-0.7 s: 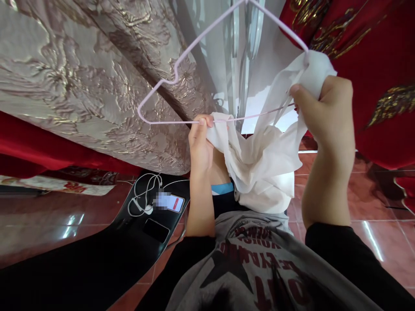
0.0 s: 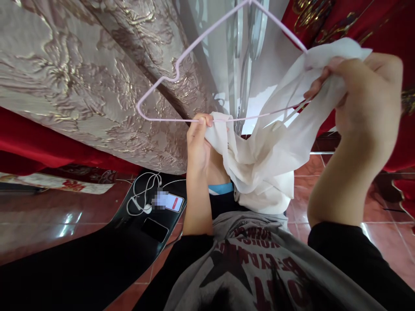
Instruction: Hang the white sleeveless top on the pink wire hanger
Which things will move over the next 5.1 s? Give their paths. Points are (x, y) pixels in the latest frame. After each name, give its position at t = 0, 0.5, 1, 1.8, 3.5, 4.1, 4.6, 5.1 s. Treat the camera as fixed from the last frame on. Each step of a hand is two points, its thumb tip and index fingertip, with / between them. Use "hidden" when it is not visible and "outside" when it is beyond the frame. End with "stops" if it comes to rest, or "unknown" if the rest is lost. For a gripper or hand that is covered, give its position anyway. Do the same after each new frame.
pink wire hanger: (240, 72) (237, 71) (247, 70) (269, 63) (269, 63) (253, 65) stops
white sleeveless top: (269, 151) (269, 154) (273, 155) (252, 162) (249, 153) (266, 149) (264, 151) (264, 152)
left hand: (201, 115)/(208, 129) (201, 115)/(209, 129) (203, 114)/(210, 128) (188, 136)/(183, 122) (189, 77)/(207, 67) (192, 75)/(203, 64) (185, 82)/(204, 64) (184, 79)/(206, 61)
right hand: (325, 69)/(322, 83) (370, 80)/(379, 74) (401, 97)/(393, 98) (267, 108)/(272, 111) (276, 116)/(278, 127) (362, 89)/(349, 88) (335, 81)/(336, 83) (352, 67)/(321, 59)

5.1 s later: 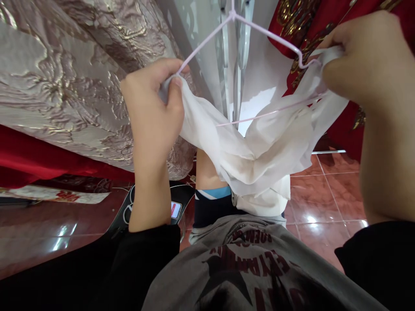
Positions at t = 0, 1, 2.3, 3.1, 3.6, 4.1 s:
white sleeveless top: (256, 155) (248, 153) (255, 155) (252, 155) (245, 156) (247, 157)
left hand: (175, 90)/(194, 73) (174, 89)/(193, 72) (179, 88)/(193, 75) (179, 87)/(194, 75) (183, 88)/(193, 74) (202, 97)/(195, 80)
right hand: (331, 73)/(304, 67) (294, 99)/(284, 71) (326, 60)/(348, 16) (298, 91)/(308, 83) (294, 92)/(293, 75) (289, 89)/(276, 87)

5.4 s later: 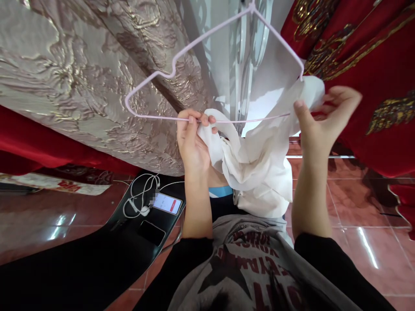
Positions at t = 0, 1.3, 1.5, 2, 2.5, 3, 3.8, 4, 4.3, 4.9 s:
pink wire hanger: (237, 73) (238, 76) (244, 76) (258, 71) (257, 72) (259, 68) (258, 69) (259, 69) (261, 69) (253, 70)
white sleeveless top: (259, 160) (267, 164) (267, 164) (256, 163) (248, 157) (254, 160) (257, 155) (258, 153) (253, 153) (252, 152)
left hand: (195, 114)/(197, 121) (197, 113)/(201, 124) (202, 115)/(205, 124) (196, 125)/(183, 117) (183, 78)/(169, 44) (186, 72)/(201, 75) (187, 76)/(203, 77) (188, 76)/(204, 77) (189, 74)/(205, 77) (196, 102)/(187, 67)
right hand: (267, 119)/(264, 101) (338, 98)/(339, 107) (334, 96)/(335, 105) (275, 106)/(283, 104) (269, 113)/(274, 109) (331, 119)/(334, 117) (372, 84)/(371, 72) (340, 87)/(331, 60) (307, 101)/(287, 69) (297, 109)/(289, 103)

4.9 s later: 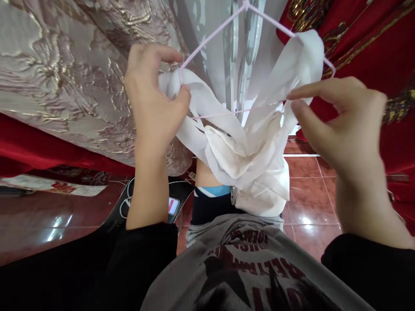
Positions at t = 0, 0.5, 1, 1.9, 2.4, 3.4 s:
pink wire hanger: (248, 67) (252, 69) (247, 72) (238, 72) stops
white sleeveless top: (248, 151) (247, 148) (248, 146) (255, 152) (256, 155) (255, 158)
left hand: (190, 100)/(180, 65) (192, 115)/(161, 101) unknown
right hand: (291, 107)/(284, 102) (246, 121)/(237, 120) (244, 123)/(235, 124) (289, 123)/(307, 102) (292, 106)/(312, 120) (290, 99)/(304, 105)

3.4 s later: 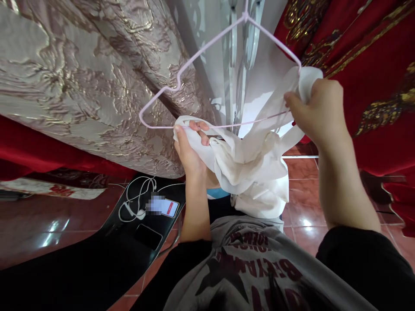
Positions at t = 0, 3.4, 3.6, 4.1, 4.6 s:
pink wire hanger: (237, 79) (247, 73) (246, 72) (244, 77) (244, 78)
white sleeveless top: (254, 160) (248, 155) (248, 155) stops
left hand: (168, 117)/(196, 132) (173, 78)/(167, 114) (180, 85)/(186, 102) (210, 138)/(204, 132) (210, 130)/(209, 140)
right hand: (287, 103)/(301, 108) (329, 36)/(327, 82) (251, 122)/(247, 119) (240, 128)/(242, 128) (241, 125)/(245, 131)

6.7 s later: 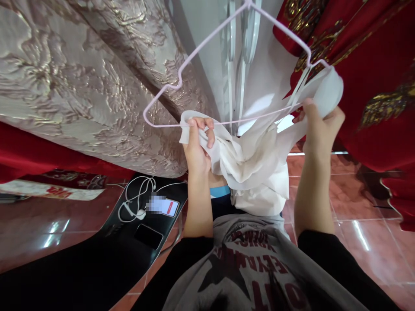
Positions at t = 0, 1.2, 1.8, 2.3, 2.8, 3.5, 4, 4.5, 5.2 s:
pink wire hanger: (241, 73) (247, 72) (257, 67) (253, 70) (255, 69) (248, 69) (240, 68) (241, 72) (244, 68)
white sleeveless top: (254, 155) (257, 164) (251, 161) (241, 155) (240, 153) (241, 155) (249, 158) (253, 151) (256, 151)
left hand: (190, 113)/(203, 132) (197, 113)/(205, 129) (183, 139)/(183, 137) (157, 102)/(164, 95) (147, 98)/(149, 95) (175, 76)/(163, 90) (171, 93)/(171, 85) (168, 95)/(167, 89) (174, 98)/(171, 92)
right hand: (302, 104)/(305, 112) (337, 98)/(339, 104) (272, 105)/(279, 94) (266, 109)/(269, 114) (265, 110)/(268, 111) (263, 110)/(267, 103) (307, 109)/(320, 115) unknown

